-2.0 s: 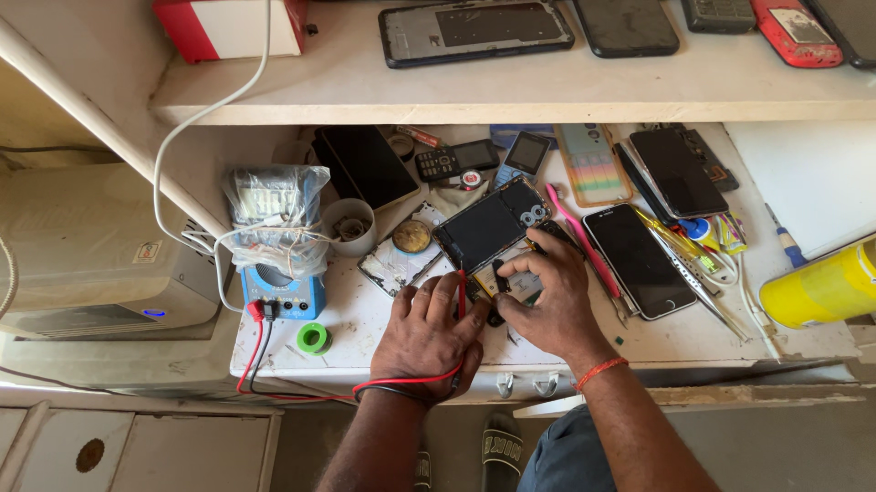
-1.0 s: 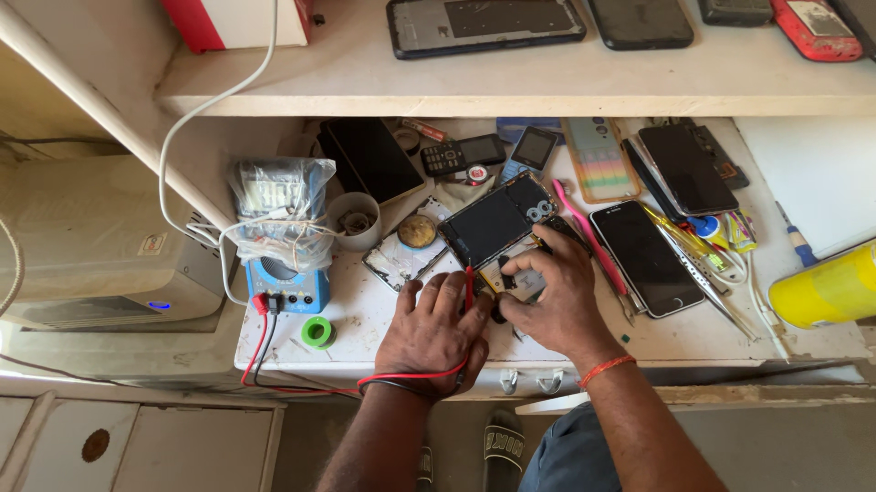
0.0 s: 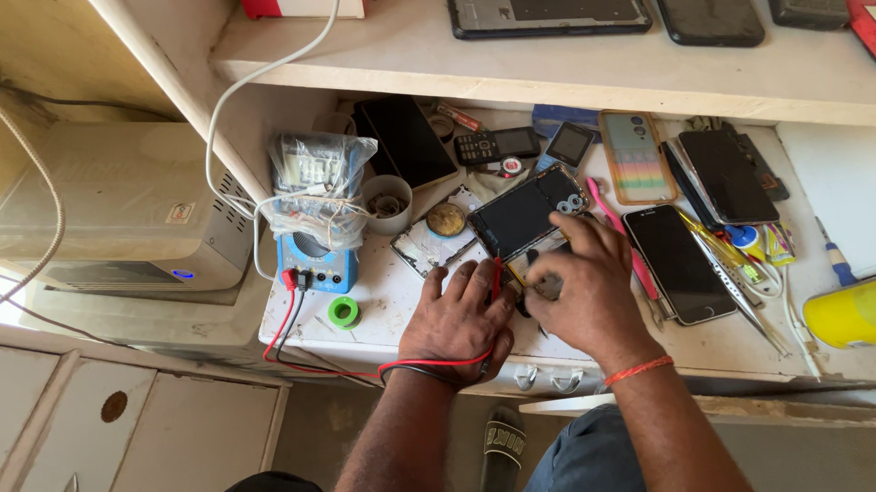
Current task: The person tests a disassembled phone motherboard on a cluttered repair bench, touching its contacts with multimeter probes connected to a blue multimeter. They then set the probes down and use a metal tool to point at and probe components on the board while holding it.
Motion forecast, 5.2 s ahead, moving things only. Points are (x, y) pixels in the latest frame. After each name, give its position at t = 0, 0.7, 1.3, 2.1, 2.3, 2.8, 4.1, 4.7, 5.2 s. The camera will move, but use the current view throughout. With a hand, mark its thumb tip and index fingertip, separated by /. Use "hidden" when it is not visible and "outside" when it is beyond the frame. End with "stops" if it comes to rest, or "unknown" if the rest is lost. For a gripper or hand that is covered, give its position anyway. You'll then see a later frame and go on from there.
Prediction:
open phone chassis with motherboard: (545, 254) (578, 246) (558, 259) (565, 256) (565, 258) (564, 257) (559, 254) (552, 251) (571, 238)
right hand: (533, 293)/(539, 283) (526, 300)/(524, 299) (541, 290)/(549, 288) (538, 292)/(544, 285) (537, 292)/(544, 285) (535, 293)/(543, 287) (529, 295)/(536, 287) (527, 295)/(536, 291) (523, 296)/(530, 292)

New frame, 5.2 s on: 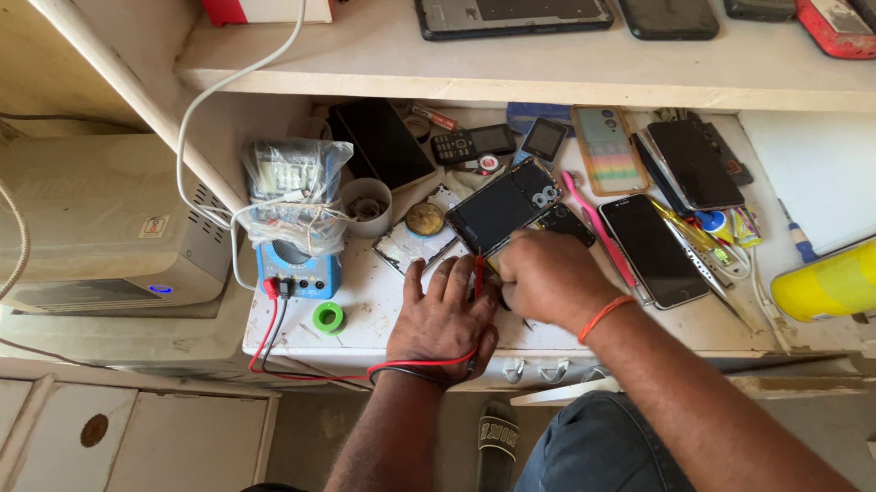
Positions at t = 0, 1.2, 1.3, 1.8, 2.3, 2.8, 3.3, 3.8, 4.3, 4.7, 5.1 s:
open phone chassis with motherboard: (554, 230) (541, 251) (542, 252) (543, 249) (543, 250) (542, 250) (543, 253) (544, 254) (543, 253) stops
slim silver metal tool: (634, 291) (634, 291) (634, 291) (634, 291) (634, 291) (634, 291) (637, 288) (639, 285) (625, 287) (600, 236) (572, 242)
right hand: (511, 289)/(518, 284) (529, 297)/(520, 284) (528, 299)/(519, 284) (527, 301)/(522, 285) (527, 300)/(522, 288) (528, 299)/(521, 286) (634, 258)/(630, 243) (629, 278)/(628, 261) (628, 292)/(634, 292) (598, 259)/(600, 248) (551, 267)/(548, 252)

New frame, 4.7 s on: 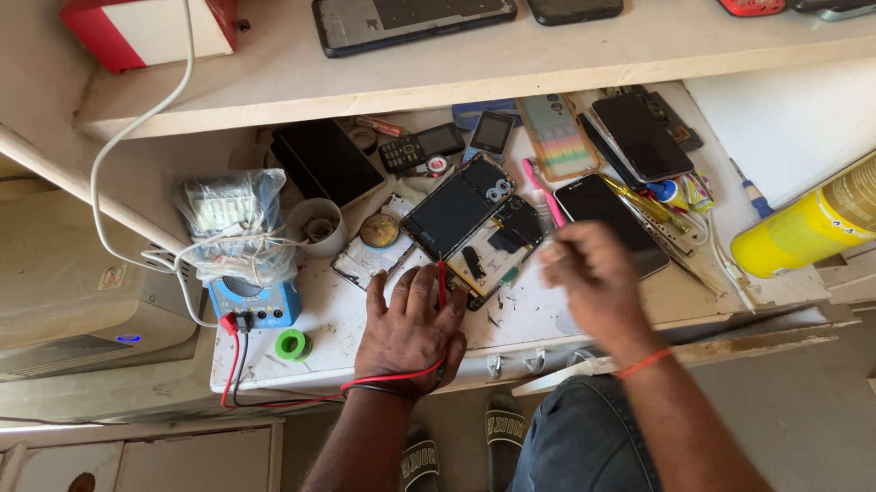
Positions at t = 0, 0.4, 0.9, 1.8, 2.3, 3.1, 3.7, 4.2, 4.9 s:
slim silver metal tool: (552, 223) (520, 235) (515, 242) (477, 267) (475, 272) (465, 266) (462, 267) (453, 269) (470, 262)
left hand: (458, 336)/(460, 288) (458, 337)/(459, 287) (456, 337)/(457, 287) (455, 339)/(459, 289) (456, 339)/(459, 288) (451, 336)/(451, 282) stops
right hand: (553, 247)/(553, 235) (503, 262)/(500, 247) (489, 266)/(495, 249) (475, 285)/(481, 274) (473, 291)/(480, 281) (467, 290)/(474, 278) (465, 289)/(470, 276) (479, 291)/(464, 277) (474, 281)/(469, 272)

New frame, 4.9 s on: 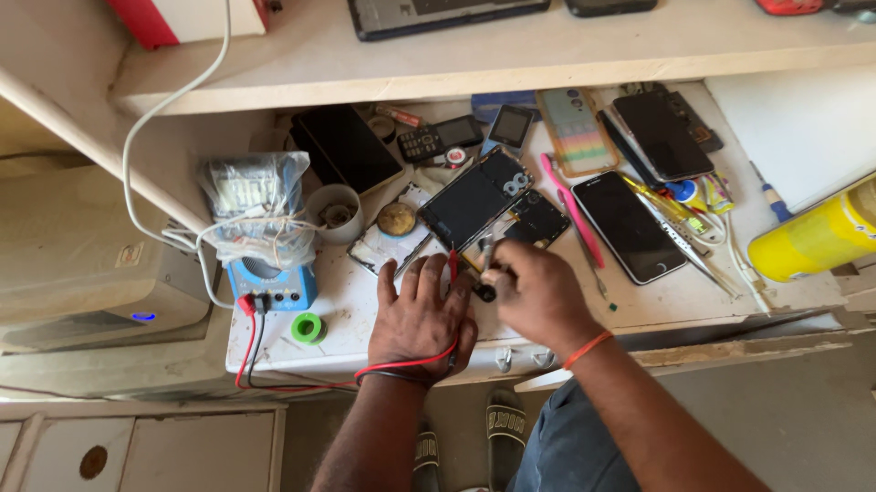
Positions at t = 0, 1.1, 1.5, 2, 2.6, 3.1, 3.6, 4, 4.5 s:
red and black multimeter probes: (453, 284) (453, 285) (449, 288) (451, 308) (422, 312) (374, 399) (385, 422) hidden hidden
open phone chassis with motherboard: (513, 232) (510, 245) (510, 246) (512, 246) (517, 251) (515, 247) (522, 250) (528, 246) (524, 241)
slim silver metal tool: (489, 253) (562, 213) (555, 233) (571, 223) stops
left hand: (469, 324)/(465, 271) (468, 323)/(465, 276) (475, 318)/(457, 278) (471, 312)/(446, 268) (455, 295)/(413, 282) (391, 359)/(394, 350) (411, 394)/(408, 389) (422, 399)/(426, 399) (476, 270)/(463, 253)
right hand: (493, 272)/(489, 262) (553, 248)/(555, 226) (569, 242)/(577, 226) (507, 290)/(513, 291) (496, 307)/(512, 270) (491, 310)/(508, 272) (500, 310)/(517, 281) (505, 308)/(522, 279) (512, 310)/(518, 281)

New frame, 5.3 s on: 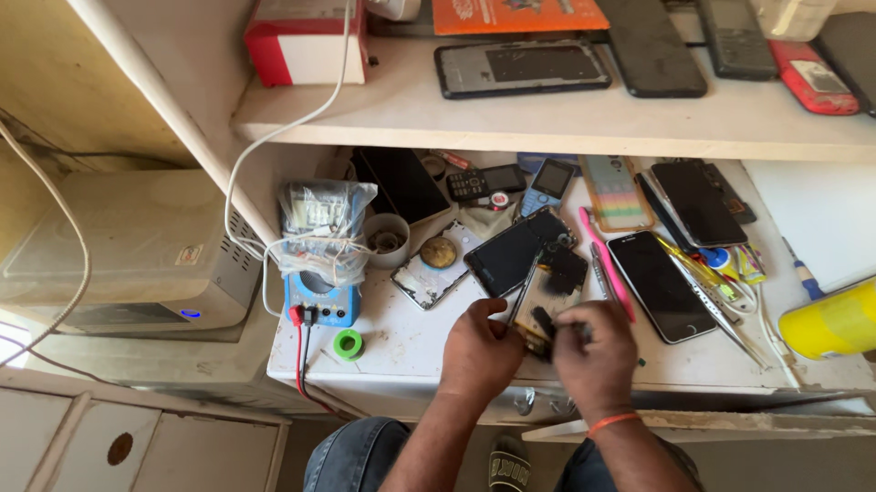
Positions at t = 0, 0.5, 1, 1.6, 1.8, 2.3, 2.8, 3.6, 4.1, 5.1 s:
right hand: (573, 325)/(568, 316) (544, 323)/(549, 300) (550, 331)/(554, 297) (547, 324)/(551, 297) (545, 333)/(550, 295) stops

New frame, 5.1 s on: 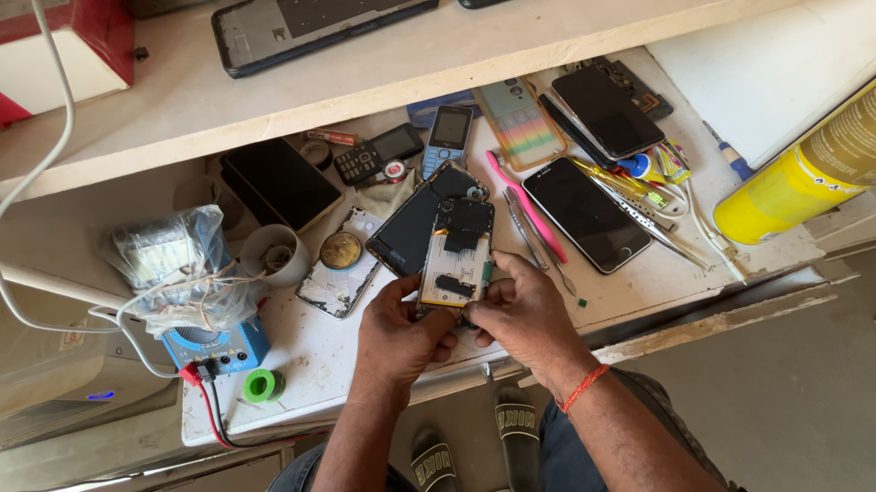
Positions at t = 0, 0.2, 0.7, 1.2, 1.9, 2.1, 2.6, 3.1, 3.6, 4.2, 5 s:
left hand: (449, 315)/(430, 284) (450, 314)/(432, 282) (451, 312)/(431, 282) (452, 312)/(432, 280) (452, 322)/(448, 286) (453, 324)/(449, 287) (455, 319)/(455, 295) (453, 322)/(450, 288) (451, 324)/(450, 292) (450, 322)/(452, 292) (450, 321)/(447, 281)

